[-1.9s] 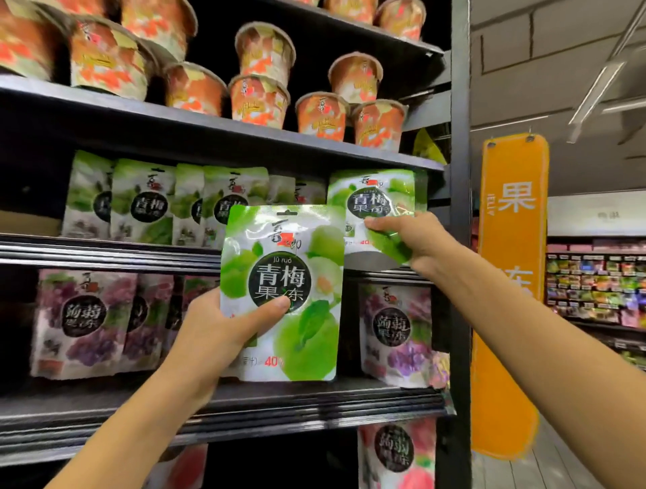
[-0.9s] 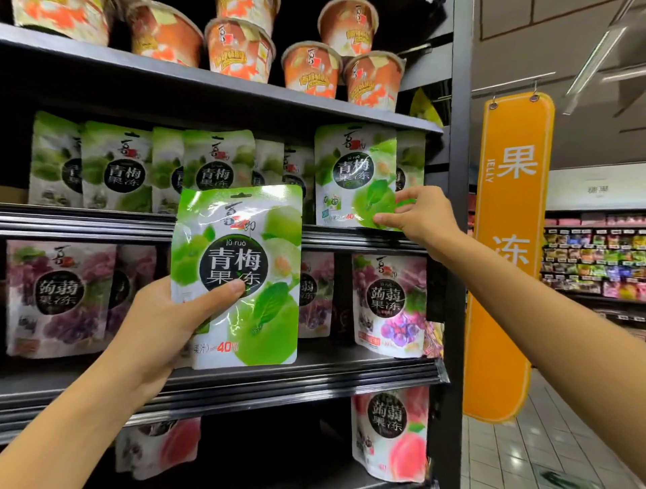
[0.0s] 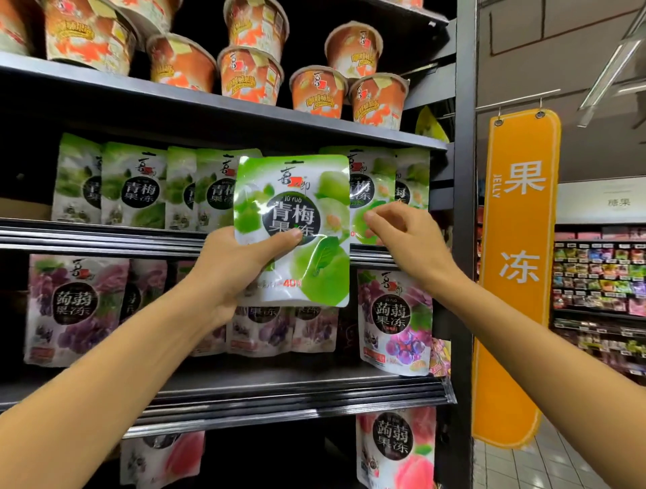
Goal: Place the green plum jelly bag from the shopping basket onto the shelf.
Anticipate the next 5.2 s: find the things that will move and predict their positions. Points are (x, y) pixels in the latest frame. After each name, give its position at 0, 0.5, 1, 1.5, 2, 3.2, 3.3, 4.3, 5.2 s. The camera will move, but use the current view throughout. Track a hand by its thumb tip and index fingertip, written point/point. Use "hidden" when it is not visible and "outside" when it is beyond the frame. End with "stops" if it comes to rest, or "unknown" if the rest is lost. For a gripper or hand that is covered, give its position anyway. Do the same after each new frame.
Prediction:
green plum jelly bag: (293, 230) (315, 207) (316, 185) (313, 184) stops
left hand: (301, 237)/(293, 238) (298, 181)/(296, 215) (302, 221)/(317, 197) (287, 231)/(313, 208) (294, 238)/(295, 229) (258, 282)/(270, 280) (231, 317)/(248, 316) unknown
right hand: (365, 213)/(362, 221) (326, 224)/(328, 228) (323, 196)/(329, 201) (323, 196)/(347, 197) (332, 220)/(344, 216) (312, 248)/(311, 249) (293, 276)/(292, 278) unknown

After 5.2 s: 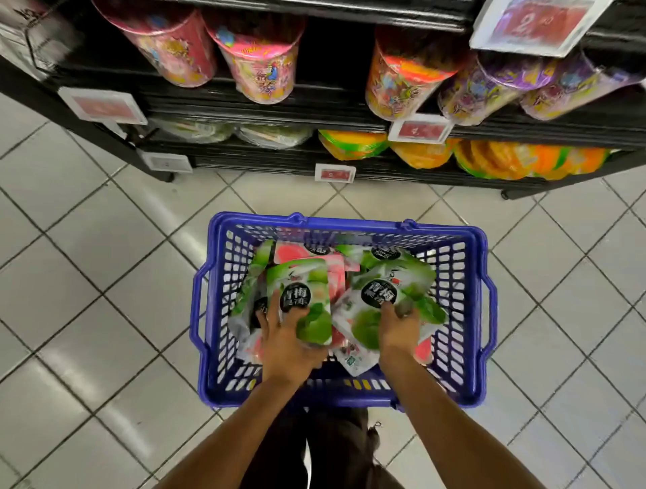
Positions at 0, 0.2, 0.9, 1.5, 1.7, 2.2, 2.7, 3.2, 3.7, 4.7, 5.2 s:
green plum jelly bag: (382, 305) (391, 311) (453, 294) hidden hidden hidden hidden hidden hidden hidden hidden
green plum jelly bag: (299, 300) (302, 305) (299, 279) hidden hidden hidden hidden hidden hidden hidden hidden
left hand: (337, 347)/(311, 317) (316, 321)/(305, 322) (314, 312)/(293, 289) unknown
right hand: (386, 306)/(390, 308) (405, 311)/(417, 308) (429, 325)/(460, 288) unknown

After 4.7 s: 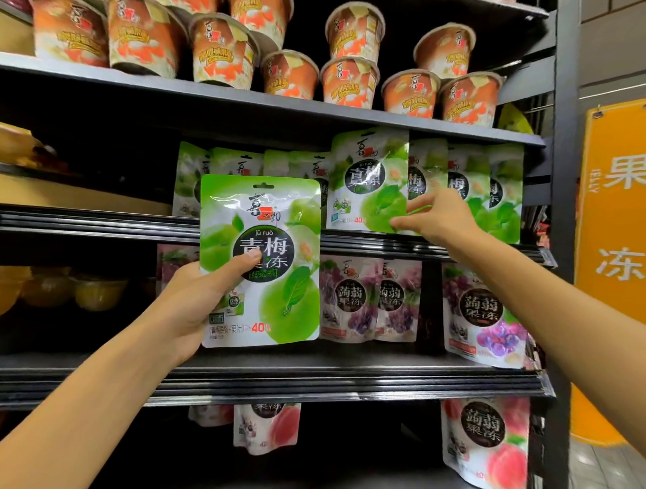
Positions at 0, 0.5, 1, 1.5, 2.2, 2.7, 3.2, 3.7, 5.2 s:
green plum jelly bag: (369, 179) (374, 180) (400, 162) stops
green plum jelly bag: (260, 260) (278, 273) (317, 209) (337, 175) (331, 173) stops
left hand: (264, 258)/(267, 260) (287, 269)/(289, 268) (325, 202)/(319, 218) (330, 181)/(320, 158) (324, 241)/(323, 209) (334, 239)/(326, 212) (335, 242)/(331, 214) (275, 379)/(293, 374) unknown
right hand: (385, 224)/(402, 214) (392, 222)/(411, 219) (343, 205)/(343, 214) (336, 175)/(346, 178) (356, 203)/(365, 205) (355, 204)/(365, 204) (362, 205)/(369, 206) (354, 353)/(344, 353) outside

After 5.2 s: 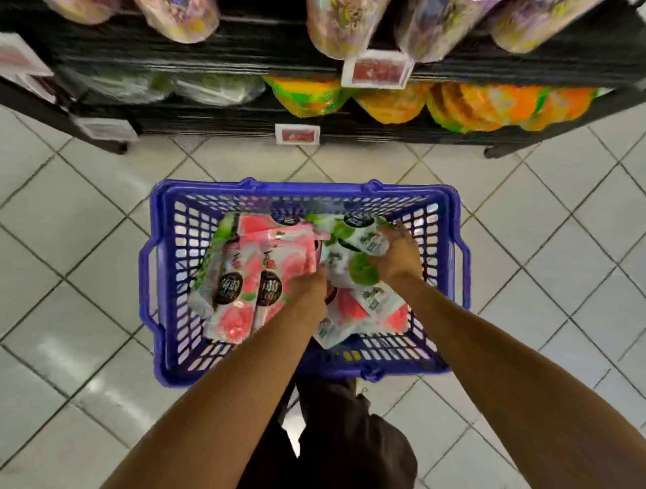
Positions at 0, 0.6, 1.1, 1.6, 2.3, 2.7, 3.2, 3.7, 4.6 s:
green plum jelly bag: (365, 252) (327, 272) (320, 280) (321, 299) hidden hidden hidden hidden hidden
green plum jelly bag: (338, 270) (298, 307) (275, 314) (269, 320) hidden hidden hidden hidden hidden
left hand: (328, 262)/(323, 274) (266, 298)/(279, 308) (279, 308)/(260, 312) (278, 326)/(269, 315) unknown
right hand: (368, 259)/(378, 230) (324, 313)/(343, 290) (316, 303)/(334, 284) (316, 336)/(336, 308) unknown

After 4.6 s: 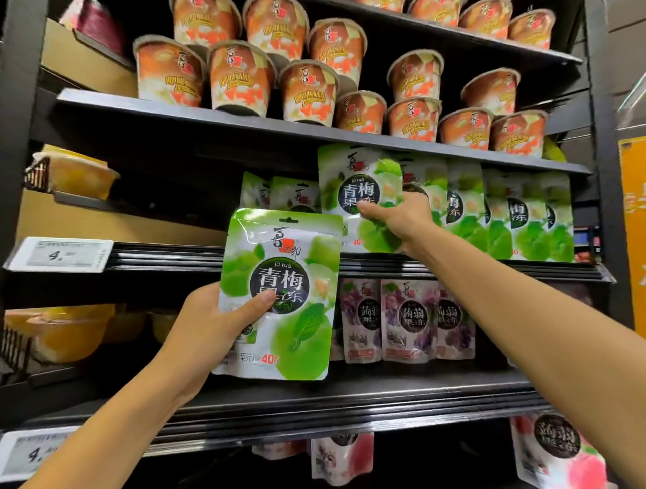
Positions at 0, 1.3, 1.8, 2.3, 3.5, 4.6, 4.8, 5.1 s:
green plum jelly bag: (360, 198) (359, 203) (369, 187) stops
green plum jelly bag: (280, 293) (268, 302) (296, 241) (327, 200) (320, 195) hidden hidden hidden
left hand: (270, 295)/(275, 289) (258, 306)/(263, 295) (289, 237)/(289, 245) (315, 201)/(299, 159) (319, 255)/(314, 242) outside outside unknown
right hand: (352, 205)/(374, 205) (386, 235)/(397, 226) (354, 201)/(353, 218) (331, 203)/(349, 198) (358, 230)/(364, 224) outside outside unknown

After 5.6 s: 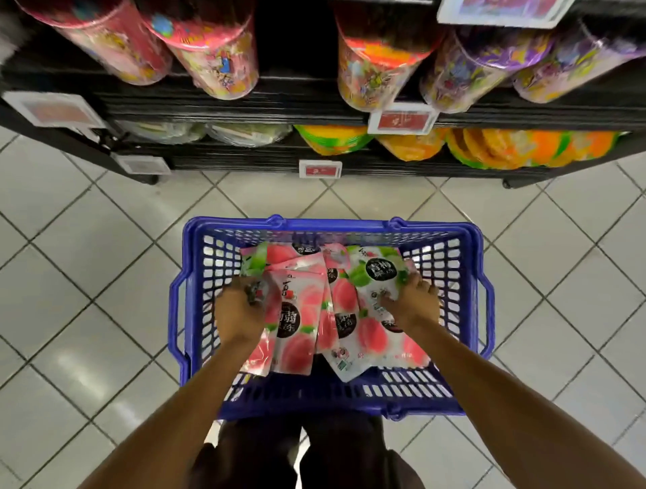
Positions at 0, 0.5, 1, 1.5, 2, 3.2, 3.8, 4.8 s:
green plum jelly bag: (378, 277) (360, 315) (365, 335) (635, 295) hidden hidden hidden hidden
green plum jelly bag: (254, 274) (282, 314) (282, 321) (166, 251) hidden hidden hidden hidden
left hand: (252, 299)/(257, 281) (288, 328)/(283, 306) (302, 336)/(281, 330) unknown
right hand: (380, 295)/(414, 276) (356, 350)/(388, 307) (343, 325)/(363, 334) unknown

